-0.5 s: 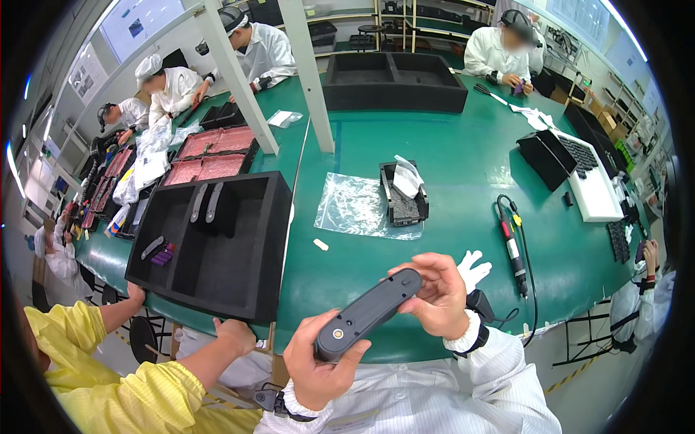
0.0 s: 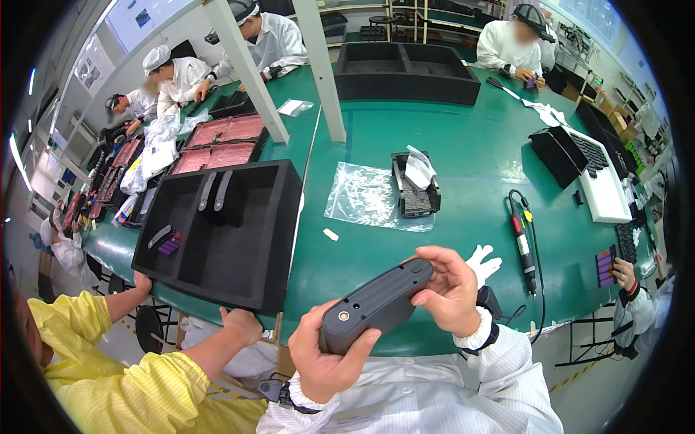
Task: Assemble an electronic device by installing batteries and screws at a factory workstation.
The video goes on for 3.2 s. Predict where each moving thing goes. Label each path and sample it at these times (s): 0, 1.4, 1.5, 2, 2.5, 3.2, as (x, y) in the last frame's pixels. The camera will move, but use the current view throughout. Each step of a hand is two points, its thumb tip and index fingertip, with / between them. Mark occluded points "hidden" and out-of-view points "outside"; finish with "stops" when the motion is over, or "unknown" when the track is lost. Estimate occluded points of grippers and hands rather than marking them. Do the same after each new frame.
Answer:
dark gray oblong electronic device: (376, 307) (233, 231) (238, 225) (239, 212) (241, 215) (245, 197)
left hand: (376, 331)/(339, 306) (238, 241)/(223, 243) (243, 234)/(228, 237) (248, 219)/(232, 223) (253, 231)/(241, 237) (258, 217)/(247, 226)
right hand: (410, 305)/(420, 250) (393, 305)/(393, 302) (393, 305)/(393, 303) (395, 309)/(395, 309) stops

